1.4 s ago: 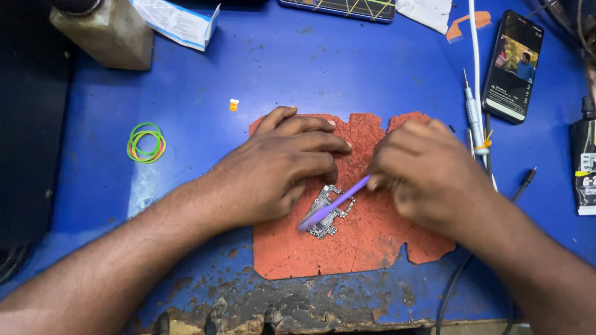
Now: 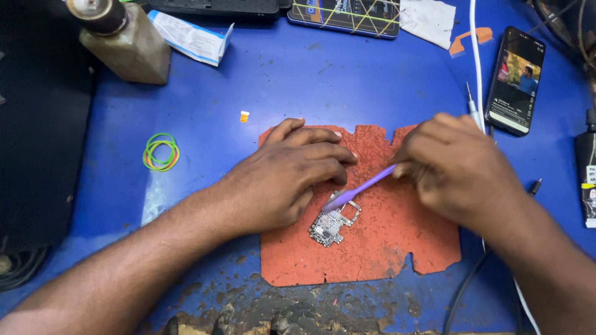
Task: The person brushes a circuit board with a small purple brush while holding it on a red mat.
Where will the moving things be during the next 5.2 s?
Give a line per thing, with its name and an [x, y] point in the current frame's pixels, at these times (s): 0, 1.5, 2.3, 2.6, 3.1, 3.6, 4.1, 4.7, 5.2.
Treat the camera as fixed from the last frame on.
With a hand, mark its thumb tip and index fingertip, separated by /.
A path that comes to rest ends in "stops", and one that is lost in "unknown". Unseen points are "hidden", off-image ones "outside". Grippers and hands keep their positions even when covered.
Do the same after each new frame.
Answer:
purple toothbrush: [366, 185] [351, 222] [370, 193] [364, 185] [342, 203] [347, 194] [349, 192] [336, 209] [353, 207]
left hand: [319, 188]/[343, 179] [315, 188]/[342, 182] [320, 192]/[334, 191] [314, 193]/[331, 189] [315, 193]/[332, 191] [319, 186]/[335, 176] [309, 179]/[338, 174] [297, 169]/[323, 154] [288, 143]/[299, 135]
right hand: [408, 163]/[406, 165] [403, 198]/[391, 199] [404, 170]/[403, 169] [396, 168]/[394, 159] [383, 183]/[376, 180] [395, 177]/[380, 178] [400, 176]/[382, 175] [384, 186]/[373, 190] [396, 190]/[388, 192]

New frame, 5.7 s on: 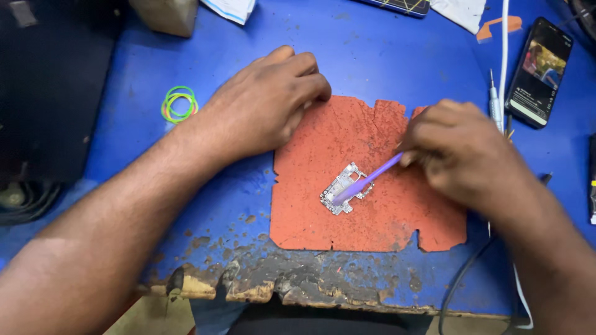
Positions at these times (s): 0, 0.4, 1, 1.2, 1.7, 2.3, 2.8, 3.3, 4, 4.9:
purple toothbrush: [375, 175] [380, 175] [383, 165] [356, 189] [374, 160] [382, 135] [361, 157] [343, 176] [356, 167] [342, 186]
left hand: [305, 106]/[323, 96] [308, 106]/[325, 92] [303, 104]/[324, 90] [302, 103]/[322, 93] [301, 105]/[319, 96] [296, 103]/[312, 91] [289, 107]/[310, 86] [297, 104]/[311, 90] [298, 104]/[319, 92] [300, 102]/[318, 91]
right hand: [426, 156]/[409, 153] [419, 157]/[411, 154] [418, 141]/[417, 142] [401, 167]/[396, 169] [403, 144]/[403, 141] [414, 123]/[415, 112] [389, 143]/[393, 134] [378, 155]/[385, 148] [390, 146]/[401, 143] [378, 165]/[391, 162]

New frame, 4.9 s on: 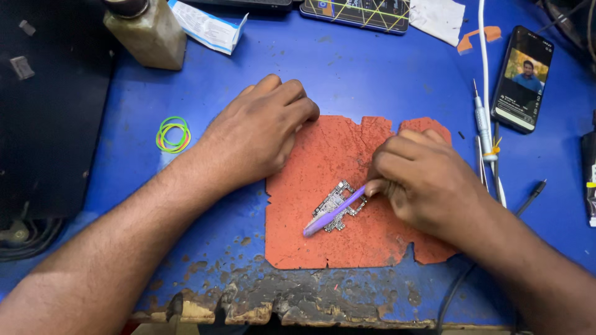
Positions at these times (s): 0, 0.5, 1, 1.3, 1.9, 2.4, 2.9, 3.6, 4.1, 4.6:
purple toothbrush: [343, 206] [371, 184] [355, 197] [346, 202] [337, 205] [346, 181] [344, 178] [349, 182] [370, 168] [348, 201]
left hand: [295, 129]/[310, 117] [293, 128]/[309, 118] [293, 128]/[310, 118] [293, 128]/[310, 118] [290, 128]/[306, 119] [286, 99]/[295, 47] [305, 119]/[309, 41] [307, 140]/[322, 109] [314, 140]/[329, 108] [314, 140]/[328, 109]
right hand: [376, 183]/[388, 180] [390, 167]/[397, 162] [384, 174]/[392, 169] [383, 175]/[386, 173] [374, 181]/[377, 180] [377, 166]/[380, 158] [370, 166]/[375, 159] [381, 169]/[385, 165] [396, 153]/[399, 151] [389, 167]/[389, 171]

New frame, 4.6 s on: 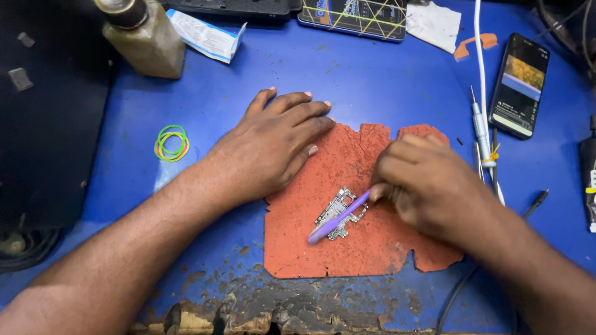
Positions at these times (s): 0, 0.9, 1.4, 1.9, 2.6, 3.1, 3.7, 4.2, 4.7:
purple toothbrush: [347, 212] [345, 222] [372, 187] [350, 214] [338, 218] [375, 183] [374, 192] [353, 220] [363, 207]
left hand: [313, 151]/[327, 120] [308, 151]/[323, 118] [259, 66]/[268, 35] [321, 173]/[335, 125] [313, 183]/[339, 130] [315, 182]/[337, 131] [318, 182]/[339, 131] [317, 183]/[339, 133] [307, 117]/[320, 83]
right hand: [389, 178]/[389, 183] [388, 189]/[383, 191] [400, 169]/[402, 165] [378, 191]/[389, 186] [376, 190]/[385, 188] [393, 168]/[400, 162] [402, 171]/[406, 168] [385, 193]/[390, 189] [396, 186]/[395, 178]

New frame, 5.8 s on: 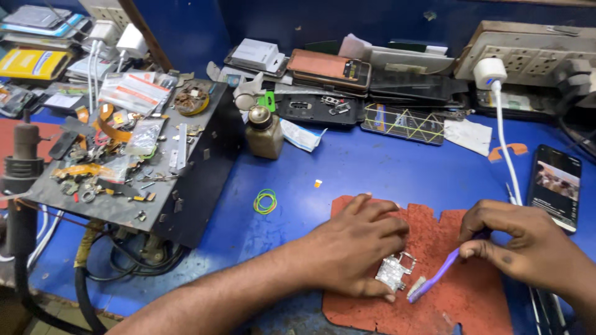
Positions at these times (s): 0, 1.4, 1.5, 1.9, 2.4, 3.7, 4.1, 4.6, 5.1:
purple toothbrush: [441, 272] [416, 283] [432, 261] [439, 272] [437, 266] [431, 270] [421, 286] [429, 277] [439, 264]
small circuit board: [395, 271] [411, 281] [410, 277] [410, 279] [406, 286] stops
left hand: [389, 300]/[398, 247] [404, 281]/[403, 261] [411, 310]/[409, 257] [406, 305]/[413, 254] [391, 312]/[427, 261] [389, 310]/[431, 245] [398, 314]/[437, 244] [392, 311]/[432, 245] [385, 306]/[430, 245]
right hand: [464, 252]/[469, 241] [449, 263]/[459, 259] [454, 252]/[465, 250] [463, 252]/[478, 248] [455, 254]/[469, 250] [456, 255]/[465, 253] [450, 267]/[463, 264] [457, 260]/[468, 257] [458, 253]/[466, 250]

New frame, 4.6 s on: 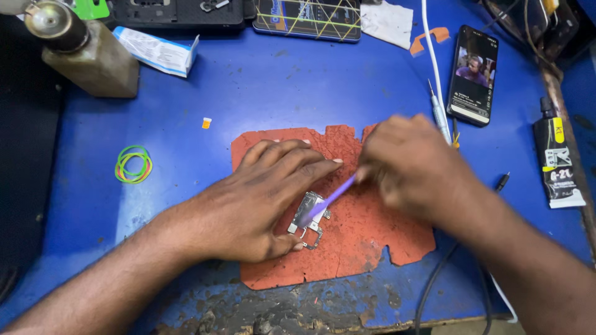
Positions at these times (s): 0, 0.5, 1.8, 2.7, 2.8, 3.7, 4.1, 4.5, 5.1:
purple toothbrush: [333, 196] [343, 178] [327, 207] [370, 154] [374, 142] [317, 218] [324, 209] [339, 184] [328, 199]
small circuit board: [309, 219] [309, 218] [309, 218] [323, 202] [317, 209] [309, 214] stops
left hand: [295, 246]/[333, 161] [287, 243]/[331, 160] [301, 248]/[328, 173] [315, 215]/[310, 196] [310, 200]/[311, 195] [289, 200]/[315, 191] [291, 203]/[318, 192] [291, 202]/[316, 192] [295, 196]/[317, 194]
right hand: [362, 169]/[374, 164] [363, 160]/[371, 156] [368, 166]/[366, 173] [391, 126]/[415, 124] [398, 115]/[422, 115] [349, 184]/[356, 183] [347, 185]/[355, 180] [362, 164]/[366, 161] [362, 173]/[363, 176]

